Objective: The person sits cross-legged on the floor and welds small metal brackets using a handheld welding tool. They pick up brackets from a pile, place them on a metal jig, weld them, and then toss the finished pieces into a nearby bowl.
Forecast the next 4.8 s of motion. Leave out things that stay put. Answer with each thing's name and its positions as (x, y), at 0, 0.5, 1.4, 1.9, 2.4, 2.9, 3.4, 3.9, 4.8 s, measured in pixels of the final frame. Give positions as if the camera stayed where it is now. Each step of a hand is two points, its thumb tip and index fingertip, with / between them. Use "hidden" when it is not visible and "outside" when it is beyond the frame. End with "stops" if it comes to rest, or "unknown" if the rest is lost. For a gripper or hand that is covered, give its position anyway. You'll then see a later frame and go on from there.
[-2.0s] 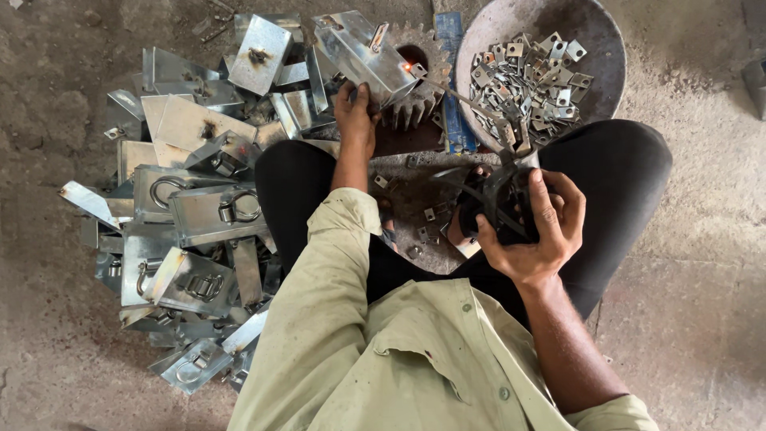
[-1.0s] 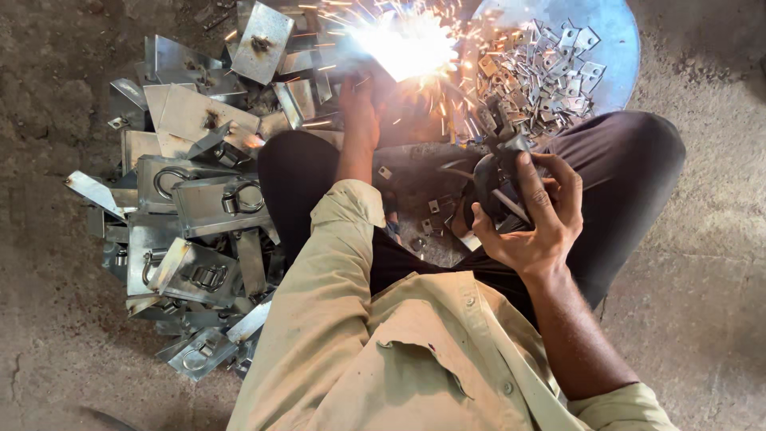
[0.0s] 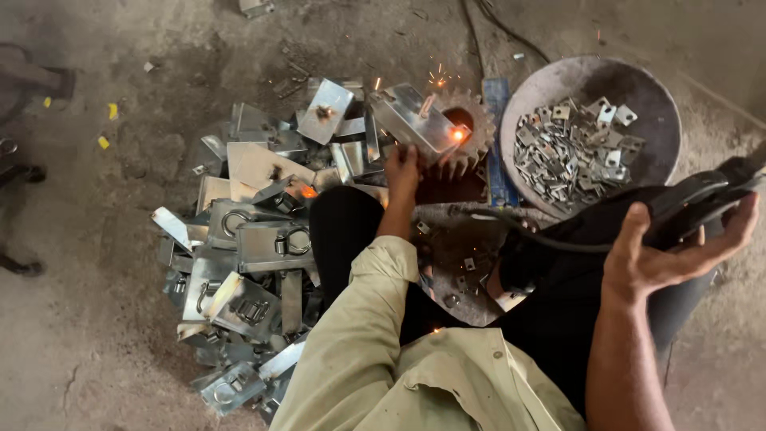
black welding electrode holder: (694, 201) (687, 211) (651, 224) (639, 228) (691, 192) (698, 194) (700, 180) (717, 166) (591, 170)
galvanized metal box with ring latch: (413, 122) (343, 35) hidden hidden hidden hidden hidden hidden hidden
galvanized metal box with ring latch: (276, 245) (276, 245) (252, 258) (268, 246) (260, 208) (444, 127) (440, 91) (441, 103) (441, 103)
left hand: (413, 148)/(413, 147) (341, 68)/(331, 48) (265, 275)/(252, 252) (261, 268)/(261, 257) (250, 216)/(221, 219) (420, 114)/(416, 112) (416, 138)/(407, 71) (483, 137)/(491, 125) (450, 163)/(444, 158)
right hand: (633, 210)/(754, 209) (628, 230)/(727, 210) unknown

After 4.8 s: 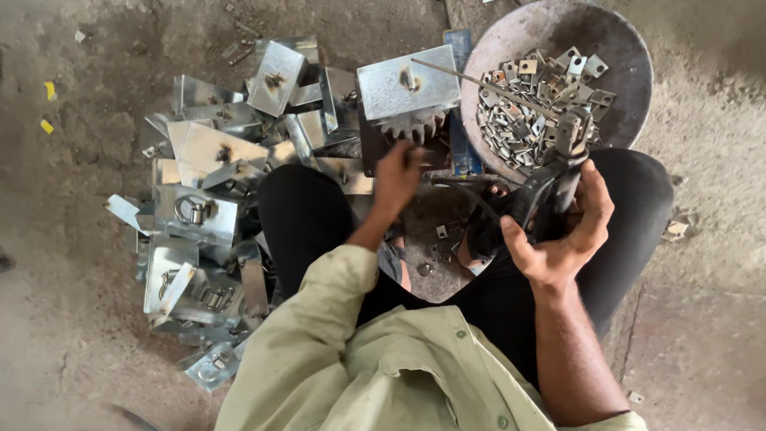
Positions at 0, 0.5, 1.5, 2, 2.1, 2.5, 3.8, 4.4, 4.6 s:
black welding electrode holder: (558, 177) (545, 192) (539, 201) (547, 191) (555, 186) (560, 190) (487, 220) (500, 209) (491, 217)
left hand: (421, 149)/(416, 143) (366, 131)/(369, 129) (367, 126)/(360, 121) (374, 123)/(381, 131) (371, 123)/(380, 130) (373, 124)/(379, 130) (377, 128)/(379, 127) stops
right hand: (510, 218)/(590, 171) (497, 227)/(565, 186) (494, 229)/(572, 196) (511, 216)/(579, 179) (520, 213)/(584, 173) (524, 208)/(602, 176) (456, 252)/(513, 204) (468, 245)/(531, 195) (461, 249)/(518, 200)

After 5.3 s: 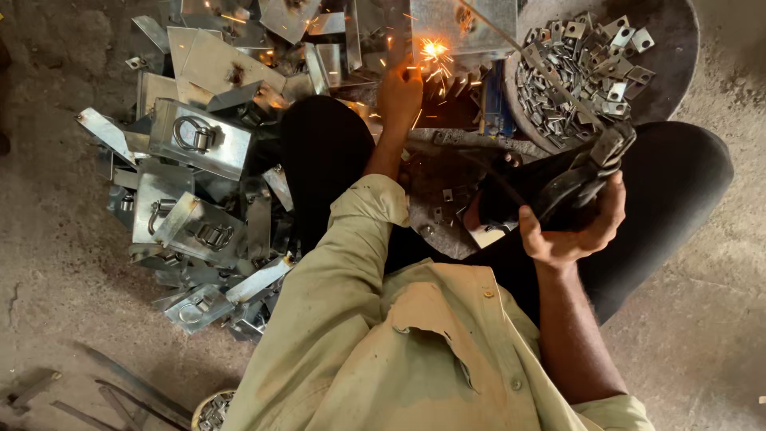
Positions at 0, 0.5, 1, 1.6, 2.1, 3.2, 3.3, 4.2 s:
black welding electrode holder: (582, 177) (592, 167) (567, 188) (546, 184) (545, 183) (542, 185) (543, 185) (552, 187)
left hand: (415, 66)/(411, 71) (416, 65)/(412, 67) (362, 55)/(359, 53) (362, 52)/(362, 54) (364, 53)/(364, 54) stops
right hand: (528, 207)/(615, 177) (533, 190)/(629, 167) (527, 214)/(608, 177) (508, 209)/(578, 170) (510, 209)/(580, 174) (504, 208)/(568, 177) (503, 204)/(544, 192) (507, 207)/(583, 174)

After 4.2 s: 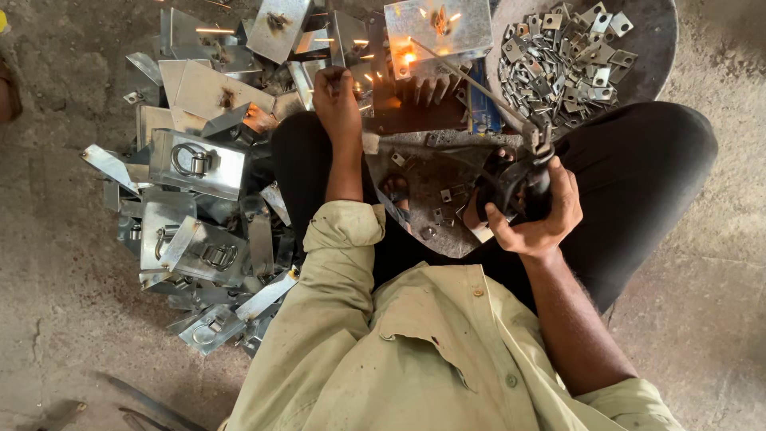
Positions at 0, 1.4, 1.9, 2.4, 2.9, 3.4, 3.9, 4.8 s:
black welding electrode holder: (529, 177) (518, 176) (517, 181) (514, 182) (526, 182) (568, 161) (578, 151) (521, 183)
galvanized metal box with ring latch: (438, 29) (438, 29) (438, 29) (438, 29) (438, 29) (433, 32) (420, 46) (372, 17)
small metal tab with hole: (402, 67) (402, 67) (402, 67) (402, 67) (402, 67) (402, 71) (468, 90) (428, 39)
left hand: (347, 73)/(347, 74) (347, 74)/(345, 72) (348, 74)/(347, 74) (348, 75)/(347, 76) (347, 72)/(345, 71) (374, 7)/outside (362, 57)/(376, 68) (362, 56)/(359, 49)
right hand: (490, 202)/(555, 162) (487, 195)/(509, 190) (484, 187)/(483, 206) (483, 187)/(482, 205) (491, 200)/(548, 163) (516, 181)/(604, 163) (522, 175)/(615, 151) (494, 197)/(546, 166)

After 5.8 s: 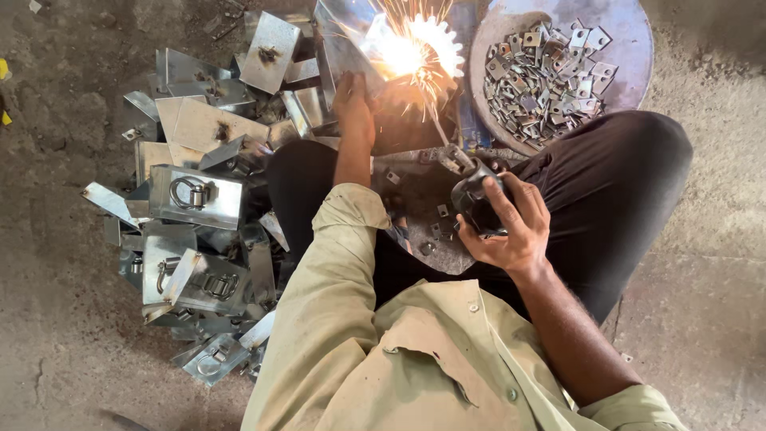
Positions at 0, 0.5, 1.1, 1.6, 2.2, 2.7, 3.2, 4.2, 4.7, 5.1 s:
black welding electrode holder: (479, 195) (477, 193) (527, 177) (590, 153) (657, 144) (685, 131) (655, 137) (561, 150) (559, 142) (553, 145)
galvanized metal box with ring latch: (363, 44) (358, 42) (361, 43) (425, 39) (436, 47) stops
small metal tab with hole: hidden hidden (416, 62) (480, 20) (477, 10) (474, 3) stops
left hand: (359, 77)/(355, 72) (358, 78)/(354, 69) (356, 76)/(354, 68) (441, 66)/(440, 63) (487, 73)/(486, 83) (505, 61)/(507, 51) (495, 94)/(489, 89) (412, 94)/(411, 94) (404, 90)/(406, 87) (402, 101)/(403, 103)
right hand: (468, 216)/(487, 177) (468, 215)/(485, 173) (499, 195)/(560, 159) (539, 184)/(631, 156) (593, 162)/(691, 151) (617, 156)/(717, 141) (589, 164)/(682, 146) (515, 173)/(590, 147) (516, 166)/(588, 137) (513, 169)/(586, 139)

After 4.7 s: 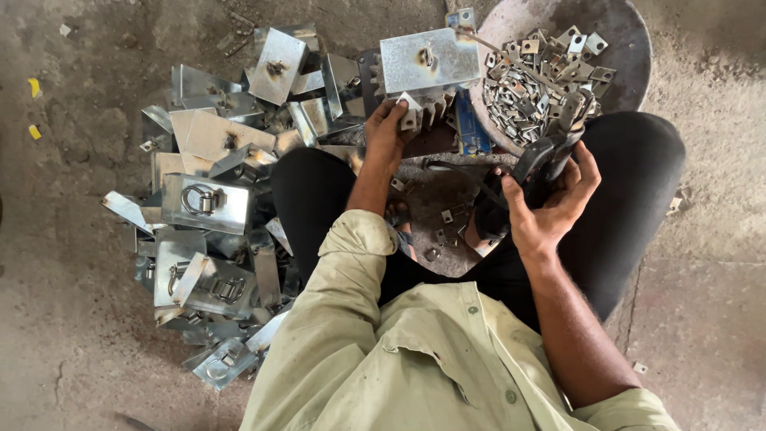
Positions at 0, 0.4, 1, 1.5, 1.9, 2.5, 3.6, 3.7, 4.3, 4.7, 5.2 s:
black welding electrode holder: (551, 153) (545, 157) (526, 173) (544, 183) (522, 188) (515, 191) (520, 189) (520, 188) (511, 195) (513, 195) (542, 178)
small metal tab with hole: (408, 104) (406, 116) (391, 116) (404, 116) (397, 99) (403, 101) (405, 99) stops
left hand: (402, 103)/(405, 101) (401, 114)/(402, 116) (385, 117)/(384, 117) (396, 116)/(392, 112) (395, 103)/(397, 108) (399, 102)/(406, 106) stops
right hand: (509, 177)/(578, 149) (507, 180)/(577, 151) (494, 187)/(553, 157) (506, 205)/(577, 177) (490, 210)/(554, 180) (487, 215)/(541, 179) (493, 215)/(548, 177) (494, 215)/(548, 177) (485, 220)/(526, 189) (489, 219)/(539, 179) (521, 199)/(567, 169)

